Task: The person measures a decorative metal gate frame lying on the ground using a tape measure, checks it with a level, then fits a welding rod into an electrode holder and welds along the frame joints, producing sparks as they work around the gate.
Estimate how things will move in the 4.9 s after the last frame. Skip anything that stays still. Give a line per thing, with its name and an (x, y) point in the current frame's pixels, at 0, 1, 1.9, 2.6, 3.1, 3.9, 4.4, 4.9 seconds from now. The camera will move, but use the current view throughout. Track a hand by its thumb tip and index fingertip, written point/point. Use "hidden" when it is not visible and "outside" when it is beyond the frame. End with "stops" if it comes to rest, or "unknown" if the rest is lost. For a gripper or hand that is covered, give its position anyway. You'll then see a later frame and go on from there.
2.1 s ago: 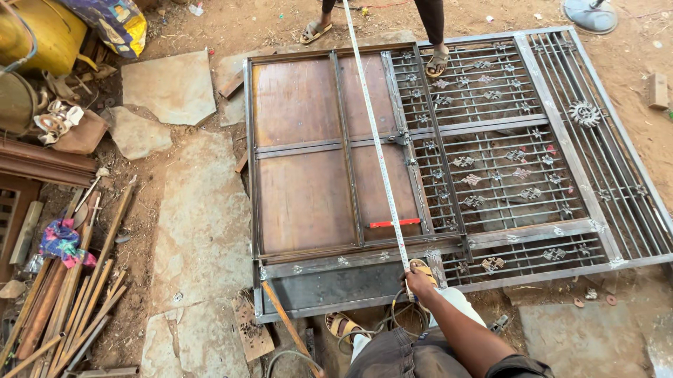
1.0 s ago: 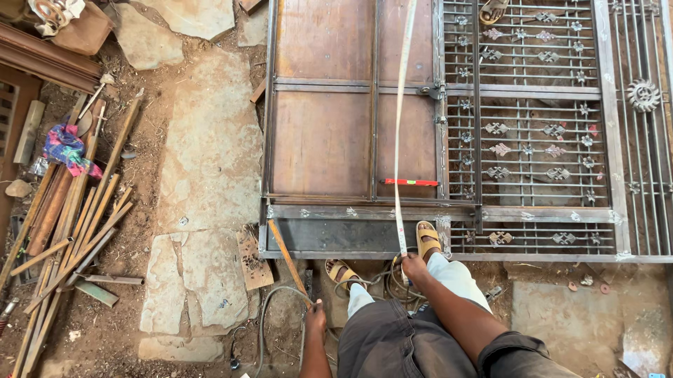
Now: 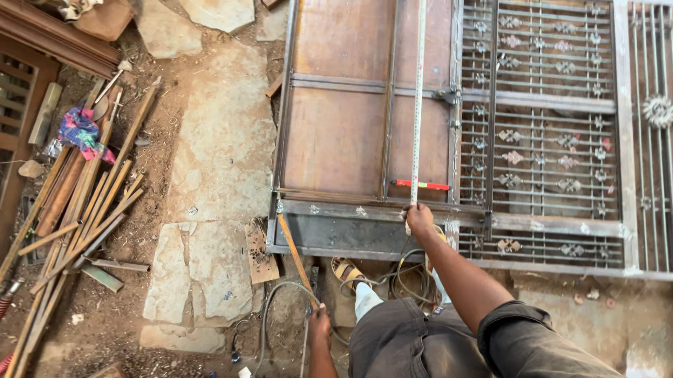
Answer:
tape measure: (412, 211) (416, 213) (432, 251) (471, 247) (483, 245) (440, 221) (416, 224) (397, 235)
left hand: (322, 289)/(326, 296) (313, 284)/(321, 291) (339, 256)/(337, 259) (339, 320)/(330, 326) (352, 325)/(346, 331) (313, 290)/(302, 296) (344, 223)/(339, 217) (389, 240)/(386, 234)
right hand: (410, 193)/(400, 203) (410, 194)/(405, 202) (424, 234)/(423, 244) (464, 232)/(463, 236) (477, 232)/(473, 234) (434, 207)/(434, 209) (413, 215)/(411, 224) (396, 231)/(397, 240)

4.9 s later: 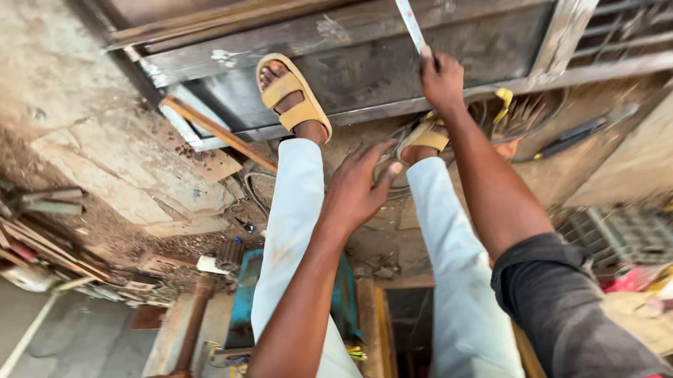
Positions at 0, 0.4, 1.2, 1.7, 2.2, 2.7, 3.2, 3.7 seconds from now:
tape measure: (424, 55) (401, 47) (403, 70) stops
left hand: (394, 169)/(389, 140) (360, 163)/(353, 142) stops
right hand: (421, 48)/(424, 64) (401, 44)/(404, 66) (394, 45)/(397, 72) stops

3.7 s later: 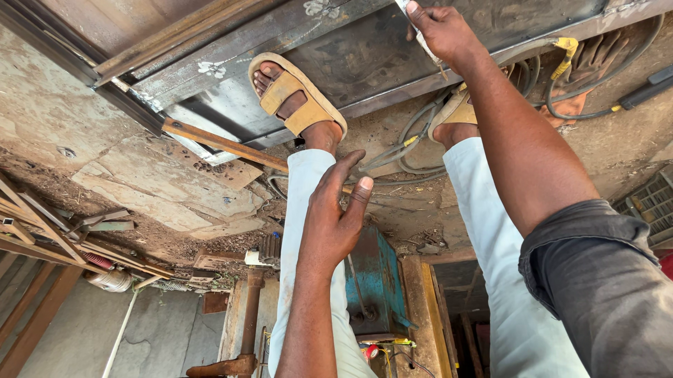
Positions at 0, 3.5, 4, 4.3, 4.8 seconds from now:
tape measure: (423, 39) (454, 30) (456, 31) (444, 34) (438, 42)
right hand: (409, 7)/(412, 40) outside/(449, 24) outside/(448, 24) (441, 6)/(438, 34) (426, 8)/(428, 39)

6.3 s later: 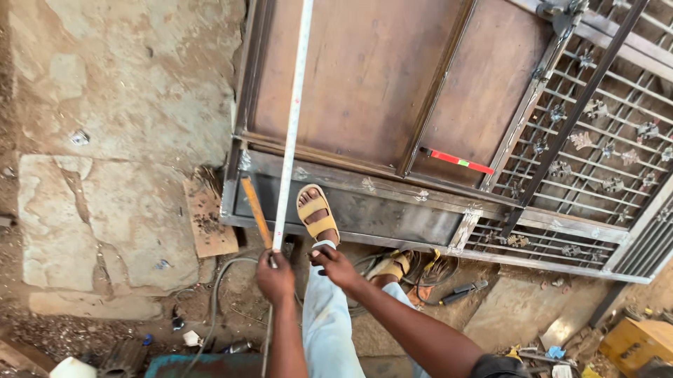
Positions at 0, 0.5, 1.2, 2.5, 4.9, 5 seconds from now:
tape measure: (276, 254) (243, 251) (241, 238) (236, 243) hidden hidden
left hand: (277, 250)/(273, 250) (243, 246)/(240, 245) (241, 232)/(238, 231) (237, 235)/(235, 232) unknown
right hand: (314, 251)/(310, 255) (330, 249)/(327, 251) (295, 234)/(296, 233) (293, 235)/(294, 236) (340, 225)/(343, 224) (340, 224)/(344, 224)

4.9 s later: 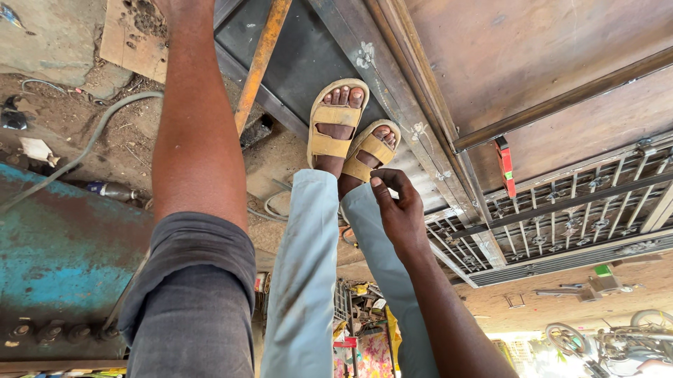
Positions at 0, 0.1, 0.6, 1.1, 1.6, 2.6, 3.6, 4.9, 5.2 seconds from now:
tape measure: hidden hidden (215, 29) (286, 74) (305, 119) (141, 160) (221, 236) hidden hidden
electrode holder: (377, 248) (377, 248) (377, 248) (377, 248) (377, 248) (377, 248) (377, 248) (372, 313) (338, 329)
right hand: (374, 181)/(373, 176) (375, 180)/(374, 176) (359, 175)/(360, 171) (371, 223)/(373, 216) (371, 241)/(370, 234) (341, 257)/(336, 252) (328, 272)/(325, 271) (361, 301)/(364, 288) (326, 324)/(328, 307)

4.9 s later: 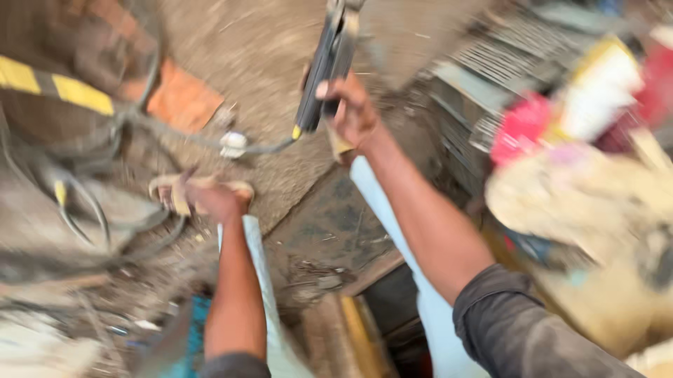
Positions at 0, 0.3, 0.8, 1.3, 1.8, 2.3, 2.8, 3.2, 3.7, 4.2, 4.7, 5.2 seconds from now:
electrode holder: (328, 63) (473, 141) (397, 182) (454, 206) outside outside hidden hidden outside outside hidden hidden
welding rod: hidden hidden hidden outside (504, 182) outside outside outside outside outside outside outside
left hand: (214, 171)/(187, 166) (323, 91)/(309, 72) unknown
right hand: (319, 86)/(310, 54) (416, 177)/(408, 142) (365, 192)/(362, 161) (412, 221)/(399, 198) outside/(525, 322) outside unknown

